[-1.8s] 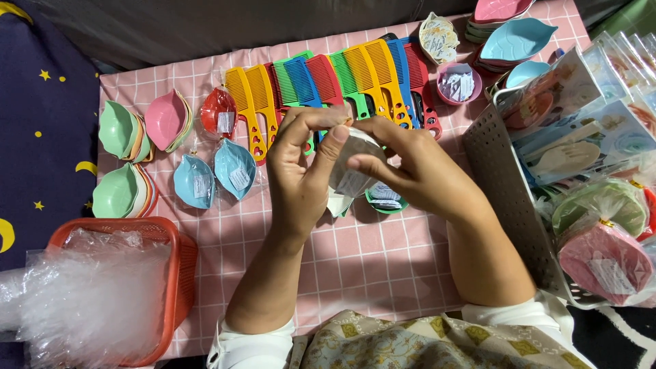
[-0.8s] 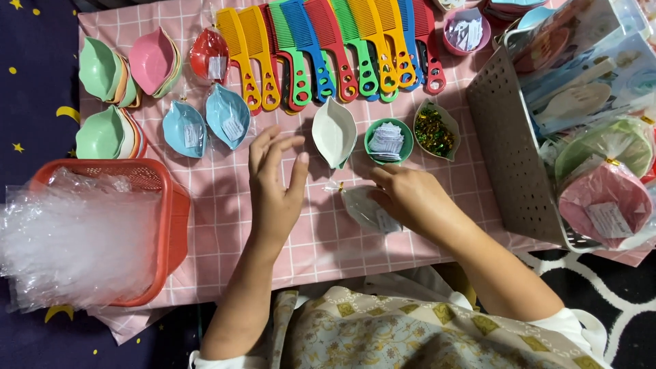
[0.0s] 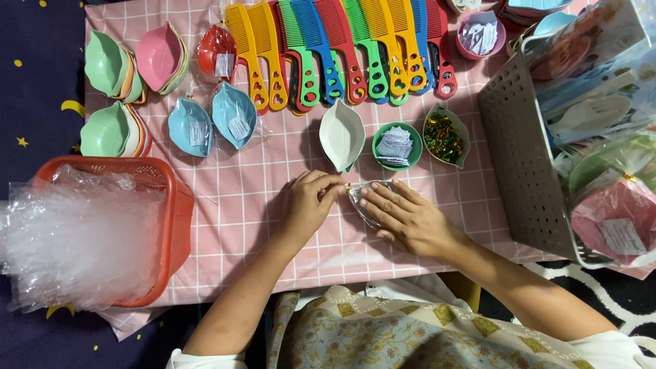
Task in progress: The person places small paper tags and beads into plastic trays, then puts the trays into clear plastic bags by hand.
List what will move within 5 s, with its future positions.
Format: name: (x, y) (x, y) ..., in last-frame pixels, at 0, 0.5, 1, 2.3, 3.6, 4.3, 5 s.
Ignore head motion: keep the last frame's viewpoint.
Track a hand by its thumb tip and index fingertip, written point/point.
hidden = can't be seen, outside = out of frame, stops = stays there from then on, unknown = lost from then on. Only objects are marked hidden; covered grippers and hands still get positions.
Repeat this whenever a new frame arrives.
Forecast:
bagged white leaf tray with gold tie: (371, 203) (372, 198) (375, 196) (291, 202) (290, 109) stops
left hand: (341, 188)/(344, 181) (341, 185)/(343, 182) (342, 184)/(342, 182) (252, 189)/(254, 184) (227, 70)/(225, 56) (133, 263)/(112, 271) unknown
right hand: (377, 232)/(362, 202) (373, 224)/(360, 198) (390, 219)/(374, 195) (413, 221)/(404, 192) (413, 221)/(404, 194) (412, 215)/(403, 193) (364, 123)/(371, 113)

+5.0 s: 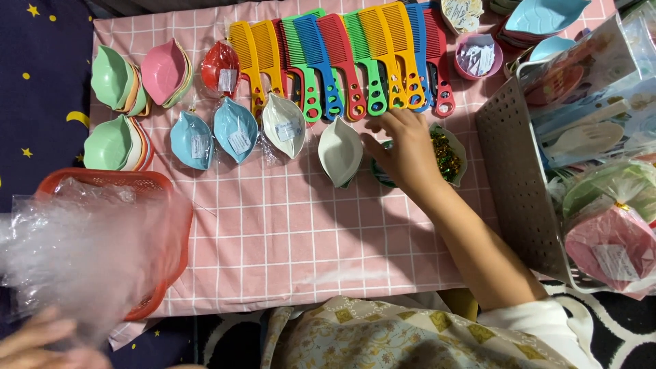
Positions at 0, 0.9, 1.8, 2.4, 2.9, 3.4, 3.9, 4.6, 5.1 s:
white leaf-shaped tray: (340, 152) (389, 105) (359, 145) (356, 164) (344, 163) (351, 170) (367, 182) (365, 179) (358, 215)
clear plastic bag: hidden (346, 197) (332, 204) (339, 205) (339, 199) (343, 204) (355, 213) (356, 212) (351, 217)
small paper tag: hidden hidden hidden hidden hidden (410, 157) (394, 146) (364, 181) (357, 212)
right hand: (361, 142)/(367, 133) (417, 101)/(414, 79) (381, 134)/(367, 99) (372, 149)/(354, 119) (399, 153)/(399, 147) (421, 157)/(414, 148) (403, 143)/(403, 133) (381, 168)/(384, 155) (364, 175)/(364, 174)

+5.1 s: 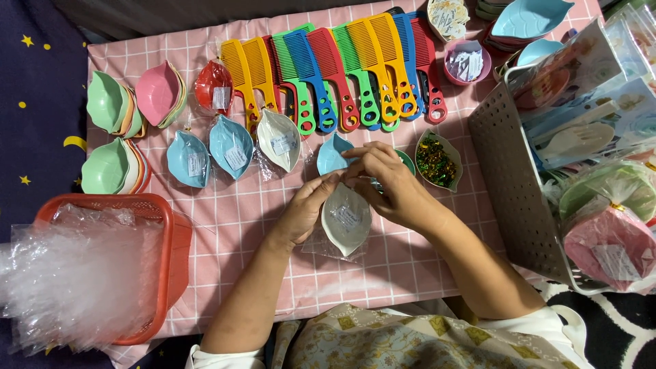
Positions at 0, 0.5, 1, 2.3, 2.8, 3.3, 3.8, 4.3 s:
white leaf-shaped tray: (346, 218) (341, 194) (346, 196) (375, 141) (363, 154) (369, 160) (369, 171) (369, 171)
clear plastic bag: (339, 221) (343, 192) (343, 194) (373, 125) (361, 138) (366, 145) (368, 157) (367, 158)
small paper tag: (345, 216) (336, 199) (345, 204) (368, 150) (356, 165) (361, 170) (363, 182) (359, 182)
left hand: (333, 174)/(348, 166) (323, 168)/(336, 151) (326, 159)/(330, 155) (345, 100)/(346, 102) (341, 108)/(337, 108) (348, 121)/(347, 114) (354, 131)/(347, 123) (351, 132)/(351, 129)
right hand: (349, 179)/(349, 178) (358, 169)/(357, 162) (362, 162)/(367, 161) (385, 104)/(398, 98) (366, 113)/(375, 76) (372, 115)/(378, 79) (382, 118)/(380, 74) (387, 119)/(392, 84)

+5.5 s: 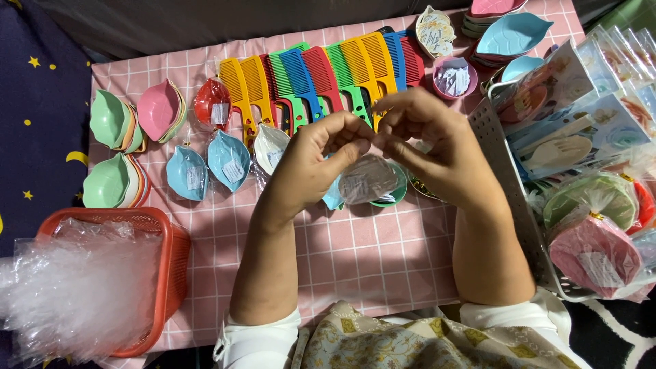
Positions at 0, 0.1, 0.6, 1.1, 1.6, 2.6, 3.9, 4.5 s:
white leaf-shaped tray: (368, 179) (368, 176) (371, 171) (373, 149) (365, 164) (368, 152) (363, 165) (367, 164)
clear plastic bag: (368, 170) (368, 167) (371, 159) (373, 137) (365, 149) (373, 140) (365, 149) (365, 152)
small paper tag: (357, 188) (355, 184) (361, 180) (367, 159) (358, 172) (359, 164) (360, 173) (367, 168)
left hand: (371, 143)/(377, 137) (370, 144)/(371, 138) (362, 139)/(367, 123) (345, 117)/(352, 111) (336, 123)/(337, 113) (342, 125)/(346, 115) (345, 130)/(346, 128) (350, 126)/(349, 130)
right hand: (376, 144)/(377, 129) (378, 153)/(377, 121) (376, 142)/(375, 135) (381, 127)/(375, 94) (350, 128)/(356, 114) (364, 130)/(377, 76) (357, 119)/(350, 112) (359, 119)/(353, 126)

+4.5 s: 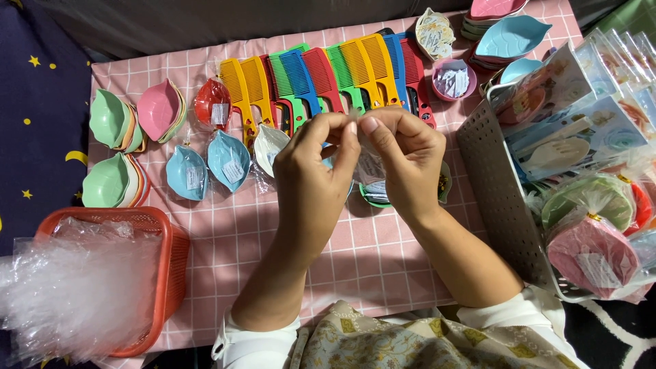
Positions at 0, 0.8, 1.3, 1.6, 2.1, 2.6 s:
left hand: (351, 126)/(350, 130) (339, 127)/(338, 127) (339, 124)/(339, 130) (348, 122)/(348, 129) (344, 117)/(345, 122) (352, 113)/(353, 111)
right hand: (360, 120)/(355, 126) (361, 121)/(360, 116) (355, 124)/(352, 122) (357, 123)/(350, 124) (360, 117)/(361, 110) (361, 122)/(361, 122)

